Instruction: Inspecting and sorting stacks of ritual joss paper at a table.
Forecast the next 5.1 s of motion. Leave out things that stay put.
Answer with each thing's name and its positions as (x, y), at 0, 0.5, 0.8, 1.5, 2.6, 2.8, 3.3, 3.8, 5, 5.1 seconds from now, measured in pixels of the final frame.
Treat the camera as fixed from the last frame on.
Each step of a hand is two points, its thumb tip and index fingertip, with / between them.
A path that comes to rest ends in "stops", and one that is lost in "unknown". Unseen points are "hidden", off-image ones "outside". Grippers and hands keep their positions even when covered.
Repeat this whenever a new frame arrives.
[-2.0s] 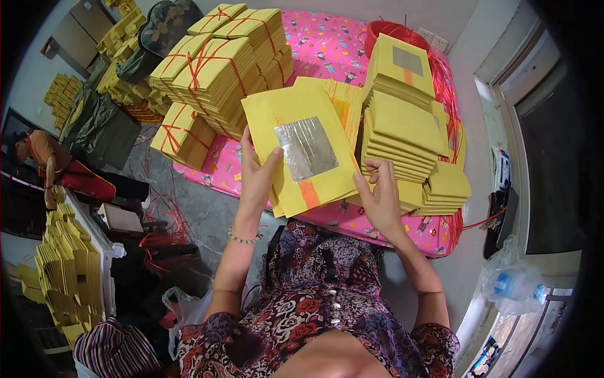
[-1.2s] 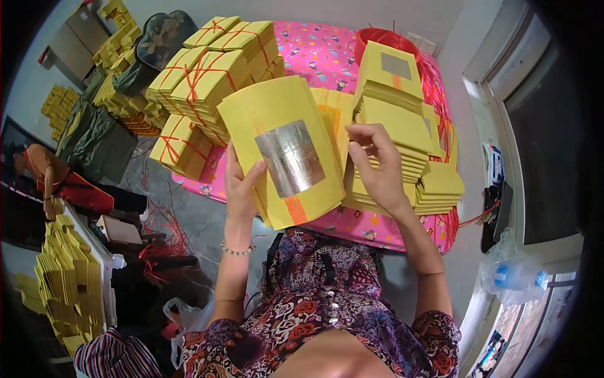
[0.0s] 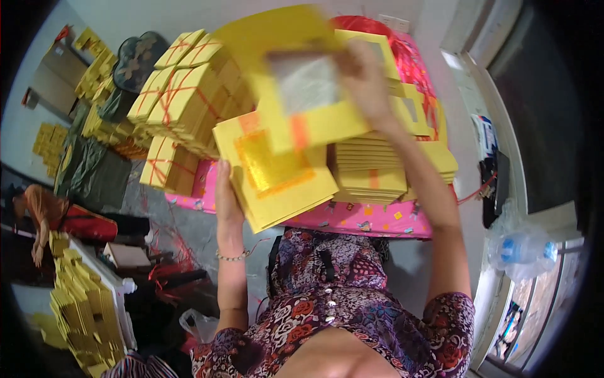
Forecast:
silver-foil joss sheet with orange stripe: (300, 80) (449, 71) (418, 95) (392, 114) (427, 80) (429, 91) (419, 120) (416, 117) (412, 117) (410, 117)
thin stack of gold-foil joss paper: (273, 170) (269, 165) (262, 170) (257, 171) stops
left hand: (226, 162)/(236, 149) (240, 171)/(230, 154) (235, 176)/(226, 159) stops
right hand: (333, 59)/(336, 50) (462, 84)/(461, 87) (432, 96)/(432, 99) (406, 117)/(420, 112) (438, 88)/(449, 85) (441, 99)/(450, 97) (433, 128)/(441, 127) (440, 110)/(435, 117) (422, 119)/(431, 113) (422, 121)/(429, 114)

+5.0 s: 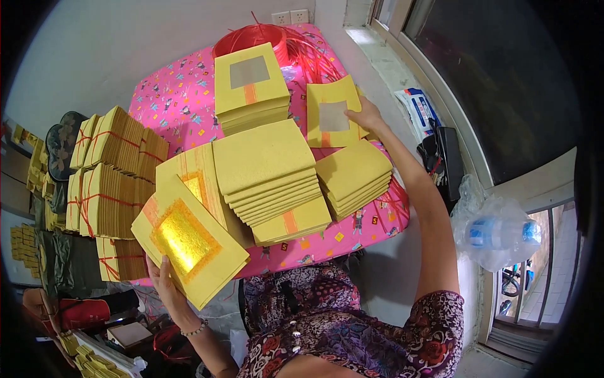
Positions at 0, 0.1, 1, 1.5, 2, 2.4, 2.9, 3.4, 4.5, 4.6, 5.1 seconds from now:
silver-foil joss sheet with orange stripe: (334, 114) (333, 115) (317, 118) (325, 118) (328, 118) (327, 118) (330, 78) (313, 44) (246, 79) stops
right hand: (345, 112)/(354, 101) (346, 114)/(354, 103) (318, 104)/(325, 96) (342, 110)/(347, 107) (353, 119)/(362, 114) (344, 128)/(356, 121) (351, 80)/(358, 80) (339, 52)/(335, 57) (323, 72)/(331, 74) (343, 105)/(351, 108) (352, 122)/(365, 119)

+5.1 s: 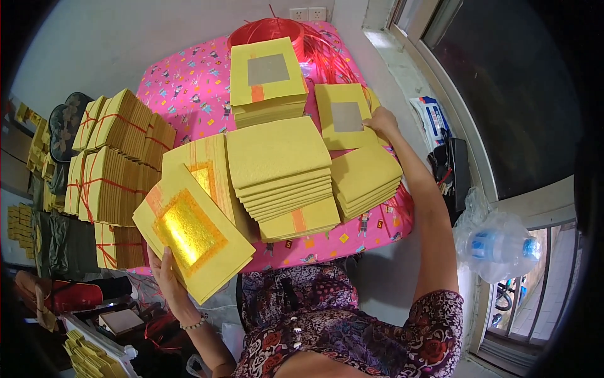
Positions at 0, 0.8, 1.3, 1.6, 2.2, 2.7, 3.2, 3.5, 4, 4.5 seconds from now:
plain silver-foil joss sheet: (346, 116) (348, 87) (253, 97) (148, 258) (162, 254) (166, 253) (176, 249) (150, 266) (171, 89) (251, 63)
thin stack of gold-foil joss paper: (191, 232) (192, 228) (192, 232) (149, 236) stops
gold-foil joss sheets with long orange stripe: hidden hidden hidden hidden hidden hidden hidden (219, 242) (205, 222) (210, 223)
left hand: (167, 249)/(158, 232) (165, 241)/(143, 225) (170, 240)/(140, 227) (159, 236)/(172, 207) (163, 232)/(175, 211) (163, 236)/(176, 214) (169, 230)/(184, 210) (152, 235)/(176, 210) (172, 236)/(186, 216) (181, 240)/(189, 221)
right hand: (363, 123)/(375, 122) (375, 88)/(382, 87) (332, 79)/(328, 80) (244, 160)/(247, 161) (243, 243)/(220, 216) (238, 231)/(221, 222) (224, 199)/(205, 180) (204, 177)/(197, 176) (276, 11)/(267, 15) (298, 52)/(291, 51)

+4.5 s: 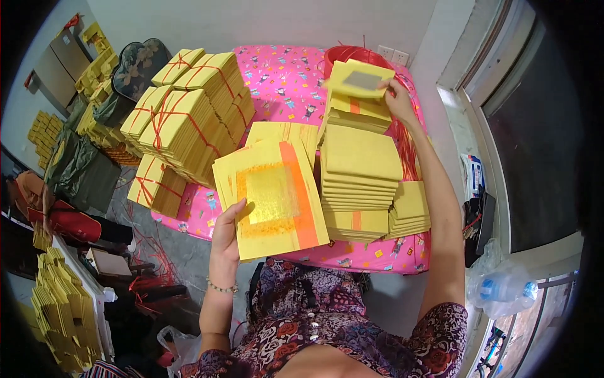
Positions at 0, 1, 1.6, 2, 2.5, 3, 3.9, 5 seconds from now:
plain silver-foil joss sheet: (361, 80) (360, 90) (358, 89) (357, 90) (358, 85) (404, 76) (416, 149) (415, 164)
gold-foil joss sheets with long orange stripe: (275, 198) (271, 198) (270, 198) (275, 193) (278, 189) (266, 198) (271, 196) (258, 185)
left hand: (242, 202)/(253, 189) (235, 204)/(249, 195) (235, 202)/(250, 192) (255, 196)/(270, 185) (259, 192)/(272, 181) (234, 200)/(249, 191) (245, 201)/(256, 190) (256, 201)/(235, 170)
right hand: (385, 86)/(380, 84) (384, 94)/(378, 96) (371, 117)/(378, 96) (370, 113)/(372, 100) (383, 98)/(380, 92) (428, 103)/(425, 91) (426, 134)/(425, 129) (297, 206)/(285, 180)

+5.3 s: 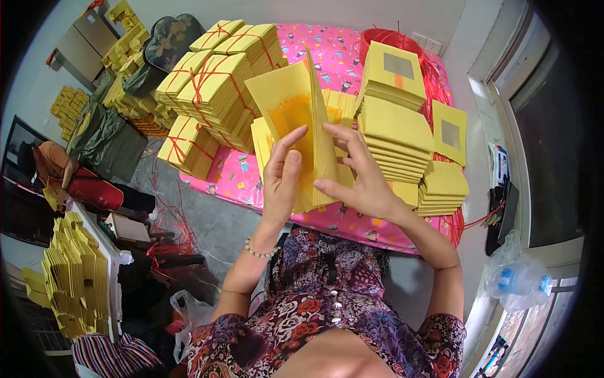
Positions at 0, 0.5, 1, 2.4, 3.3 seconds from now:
gold-foil joss sheets with long orange stripe: (321, 132) (325, 134) (326, 135) (417, 117) hidden
single gold-foil joss sheet: (286, 113) (288, 119) (282, 121) (233, 166) (294, 120)
left hand: (307, 154)/(303, 129) (321, 158)/(309, 132) (311, 161)/(311, 156) (198, 180)/(208, 164) (283, 113)/(287, 107)
right hand: (318, 185)/(327, 128) (323, 192)/(334, 132) (326, 188)/(338, 131) (426, 121)/(430, 118) (311, 169)/(320, 126)

